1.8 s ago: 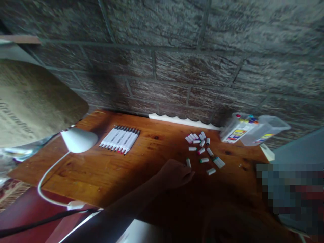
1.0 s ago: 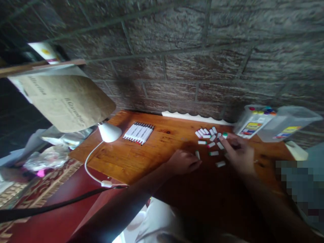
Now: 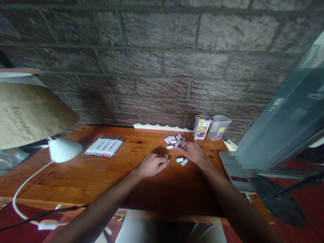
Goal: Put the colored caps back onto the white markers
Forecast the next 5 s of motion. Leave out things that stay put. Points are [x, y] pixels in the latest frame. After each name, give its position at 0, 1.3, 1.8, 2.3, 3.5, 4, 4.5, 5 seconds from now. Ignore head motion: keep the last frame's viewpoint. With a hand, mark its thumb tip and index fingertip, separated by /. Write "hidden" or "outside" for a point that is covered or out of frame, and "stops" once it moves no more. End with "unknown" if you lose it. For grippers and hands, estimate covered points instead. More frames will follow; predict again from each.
white marker with green ends: [116, 148] [116, 148] [117, 148] [142, 147] [164, 152] [176, 146] [189, 144] [187, 149]
white cap with green end: [167, 157] [167, 157] [167, 157] [167, 157] [167, 157] [167, 159] [166, 151] [167, 151]
left hand: [168, 162]/[162, 169] [147, 138]/[146, 143] [130, 146]/[128, 143] [145, 146]/[146, 145] [162, 149]/[162, 144] [168, 164]/[173, 159] [169, 155]/[170, 147] [170, 157]/[170, 151]
right hand: [179, 148]/[178, 148] [179, 151]/[177, 151] [176, 152]/[176, 151] [179, 149]/[178, 149] [172, 154]/[169, 153] [175, 153]/[174, 149] [184, 142]/[181, 141] [178, 150]/[177, 146]

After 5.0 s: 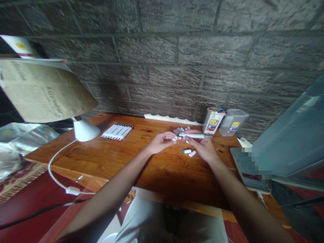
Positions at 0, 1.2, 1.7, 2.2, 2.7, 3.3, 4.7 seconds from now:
white marker with green ends: [195, 136] [200, 133] [192, 137] [200, 134] [194, 138] [193, 137] [178, 134]
white cap with green end: [187, 151] [187, 151] [187, 151] [187, 151] [187, 151] [187, 151] [193, 133]
left hand: [177, 144]/[177, 139] [179, 145]/[179, 142] [179, 146]/[180, 143] [179, 146]/[180, 143] [179, 147]/[180, 144] [180, 149]/[179, 144] [180, 149]/[181, 146]
right hand: [186, 138]/[185, 134] [192, 133]/[190, 130] [182, 139]/[181, 136] [189, 134]/[188, 133] [185, 137]/[184, 135] [182, 139]/[182, 138] [192, 135]/[189, 129]

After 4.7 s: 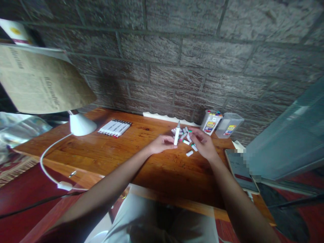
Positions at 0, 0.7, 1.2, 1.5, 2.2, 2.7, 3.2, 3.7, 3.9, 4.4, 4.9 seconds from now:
white marker with green ends: [177, 134] [172, 128] [171, 130] [172, 133] [174, 135] [174, 134] [176, 136] [179, 138] [180, 137] [180, 138] [182, 133]
white cap with green end: [176, 143] [174, 140] [172, 138] [172, 140] [173, 142] [173, 142] [174, 142] [175, 143] [175, 143] [175, 143] [174, 135]
white cap with green end: [191, 134] [183, 145] [183, 144] [183, 144] [181, 144] [173, 151] stops
white cap with green end: [184, 136] [184, 136] [184, 136] hidden hidden hidden [198, 129] [198, 126] [194, 127] [191, 129] [195, 130]
left hand: [178, 148]/[179, 145] [177, 143]/[178, 140] [176, 143]/[174, 141] [176, 145]/[174, 143] [176, 147]/[174, 145] [177, 147]/[174, 145] [177, 148]/[175, 146] [178, 149]/[177, 147] [178, 149]/[177, 147] [178, 148]/[177, 146] [175, 139]/[174, 137]
right hand: [190, 135]/[188, 129] [184, 146]/[181, 143] [194, 138]/[191, 138] [184, 137]/[180, 132] [182, 139]/[178, 134] [184, 141]/[181, 139] [194, 128]/[193, 128] [196, 127]/[197, 122] [194, 128]/[195, 124] [193, 131]/[192, 127] [195, 130]/[197, 129]

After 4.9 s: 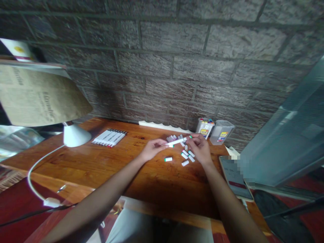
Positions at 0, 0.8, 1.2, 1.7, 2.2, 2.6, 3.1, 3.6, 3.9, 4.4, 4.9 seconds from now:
white marker with green ends: [176, 142] [171, 142] [174, 144] [180, 145] [180, 152] [180, 153] [179, 154] [180, 154] [181, 153] [184, 149] [186, 143]
white cap with green end: [169, 144] [172, 150] [172, 153] [175, 157] [178, 161] [177, 162] [175, 162] [176, 163] [175, 162] [176, 154] [172, 146]
white cap with green end: [169, 159] [169, 159] [169, 159] [169, 159] [169, 159] [169, 159] [169, 159] [169, 159] [169, 159] [168, 158] [173, 151]
white cap with green end: [188, 138] [170, 132] [176, 134] [184, 139] [182, 143] [183, 145] [183, 145] [183, 146] [186, 145] [193, 143] [200, 141]
left hand: [169, 147]/[168, 145] [175, 136]/[174, 134] [179, 142]/[178, 141] [183, 153]/[179, 156] [167, 136]/[170, 142] [168, 138]/[169, 146] [169, 142]/[168, 150] [169, 141]/[168, 147] [170, 143]/[167, 149] [169, 162]/[167, 160] [172, 141]/[173, 143]
right hand: [187, 138]/[191, 137] [171, 153]/[171, 154] [181, 145]/[178, 145] [179, 140]/[179, 132] [184, 138]/[179, 140] [185, 134]/[184, 148] [187, 133]/[183, 148] [183, 136]/[182, 150] [189, 135]/[184, 148] [186, 136]/[182, 146] [194, 133]/[190, 141]

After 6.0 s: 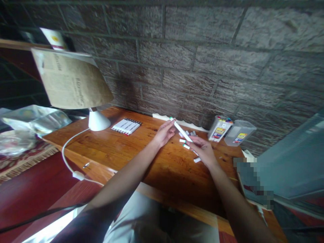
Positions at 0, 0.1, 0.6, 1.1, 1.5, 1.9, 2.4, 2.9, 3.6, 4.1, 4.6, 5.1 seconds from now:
white marker with green ends: [182, 132] [180, 132] [179, 135] [178, 135] [179, 136] [184, 131] [197, 136] [234, 112] hidden hidden hidden hidden
white cap with green end: [189, 140] [187, 140] [184, 146] [180, 147] [180, 148] [182, 144] [187, 142] [224, 118] hidden hidden hidden hidden
white cap with green end: [173, 121] [173, 122] [174, 124] [176, 123] [178, 123] [187, 118] [209, 130] [246, 104] hidden hidden hidden hidden
left hand: [176, 123]/[176, 121] [175, 123]/[175, 121] [175, 123]/[177, 119] [178, 126]/[181, 122] [178, 127]/[181, 122] [185, 133]/[187, 133] [189, 138]/[190, 138] [185, 134]/[186, 136] [184, 133]/[185, 137] [184, 135]/[183, 140] [181, 137]/[183, 139] [160, 126]/[158, 127]
right hand: [188, 143]/[187, 138] [187, 143]/[184, 140] [184, 146]/[182, 144] [181, 152]/[178, 151] [180, 152]/[178, 151] [189, 142]/[188, 142] [210, 131]/[208, 135] [245, 104]/[251, 102] [221, 116]/[220, 118] [194, 132]/[193, 141] [194, 137]/[194, 146] [193, 136]/[193, 146]

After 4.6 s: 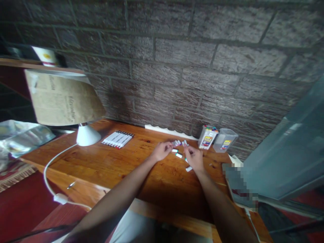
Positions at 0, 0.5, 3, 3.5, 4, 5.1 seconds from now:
white marker with dark tips: [126, 141] [126, 141] [126, 141] [126, 141] [126, 141] [141, 144]
left hand: [173, 147]/[175, 149] [152, 137]/[151, 138] [106, 218]/[92, 234] outside unknown

